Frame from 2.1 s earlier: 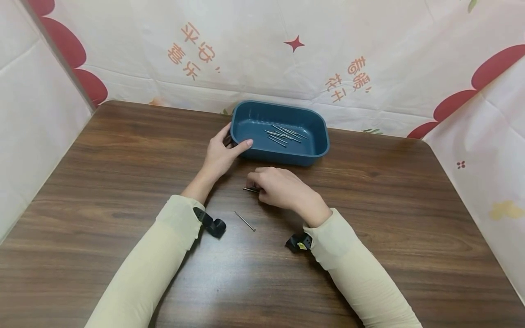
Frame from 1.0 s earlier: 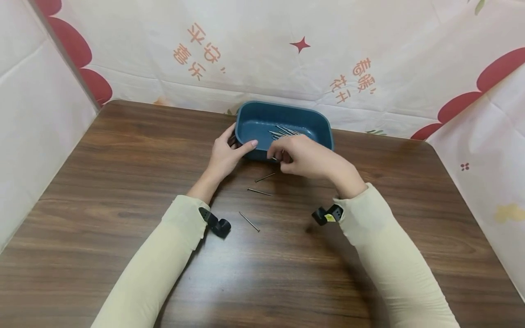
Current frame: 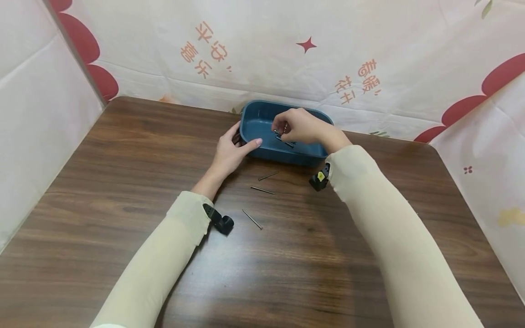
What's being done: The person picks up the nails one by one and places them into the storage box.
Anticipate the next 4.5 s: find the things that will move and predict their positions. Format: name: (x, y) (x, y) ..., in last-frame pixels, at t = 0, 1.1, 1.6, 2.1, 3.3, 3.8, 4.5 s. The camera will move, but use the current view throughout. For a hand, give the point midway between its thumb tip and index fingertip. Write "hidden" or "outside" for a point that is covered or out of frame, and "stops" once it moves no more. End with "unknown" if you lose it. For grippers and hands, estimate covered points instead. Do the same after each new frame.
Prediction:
right hand: (286, 135) (279, 139) (278, 126) (275, 165) (267, 190) stops

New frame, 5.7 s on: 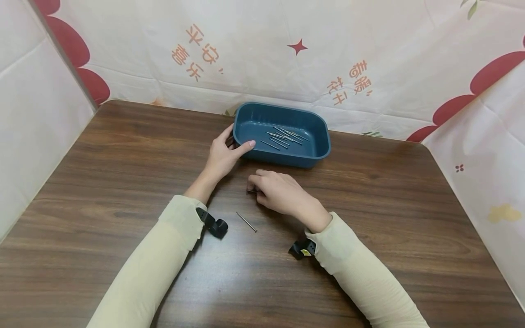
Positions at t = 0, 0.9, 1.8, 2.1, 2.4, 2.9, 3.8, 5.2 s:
metal nail: (253, 191) (255, 189) (269, 145) (268, 132) (268, 130) (264, 131) (261, 135) hidden
right hand: (263, 193) (263, 190) (278, 142) (275, 130) (276, 129) (272, 129) (268, 133) (267, 160)

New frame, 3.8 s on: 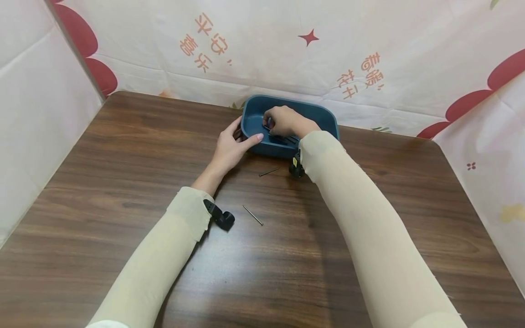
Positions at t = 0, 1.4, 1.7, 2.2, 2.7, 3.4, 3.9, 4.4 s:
right hand: (275, 128) (275, 155) (275, 167) (272, 175) (276, 175) (280, 178) (282, 178) (285, 172)

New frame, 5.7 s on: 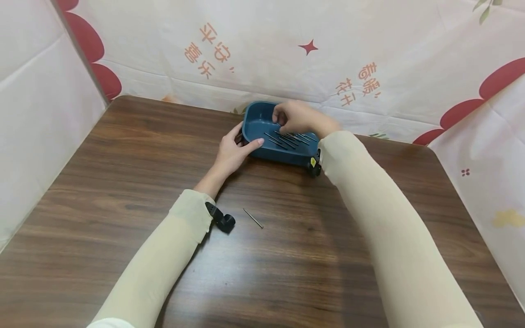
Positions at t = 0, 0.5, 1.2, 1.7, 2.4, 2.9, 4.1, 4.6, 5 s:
metal nail: (253, 219) (253, 219) (253, 219) (253, 219) (253, 219) (253, 219) (253, 206) (255, 205) (266, 191)
right hand: (287, 126) (280, 129) (277, 133) (277, 127) (273, 182) (260, 206) (261, 208) (265, 208) (275, 195)

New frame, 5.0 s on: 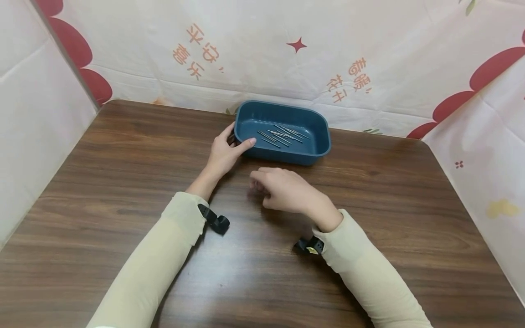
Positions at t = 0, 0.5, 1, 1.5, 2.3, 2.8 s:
metal nail: (258, 190) (273, 160) (265, 134) (256, 131) (254, 134) hidden
right hand: (267, 195) (280, 163) (273, 133) (264, 131) (259, 135) (264, 130)

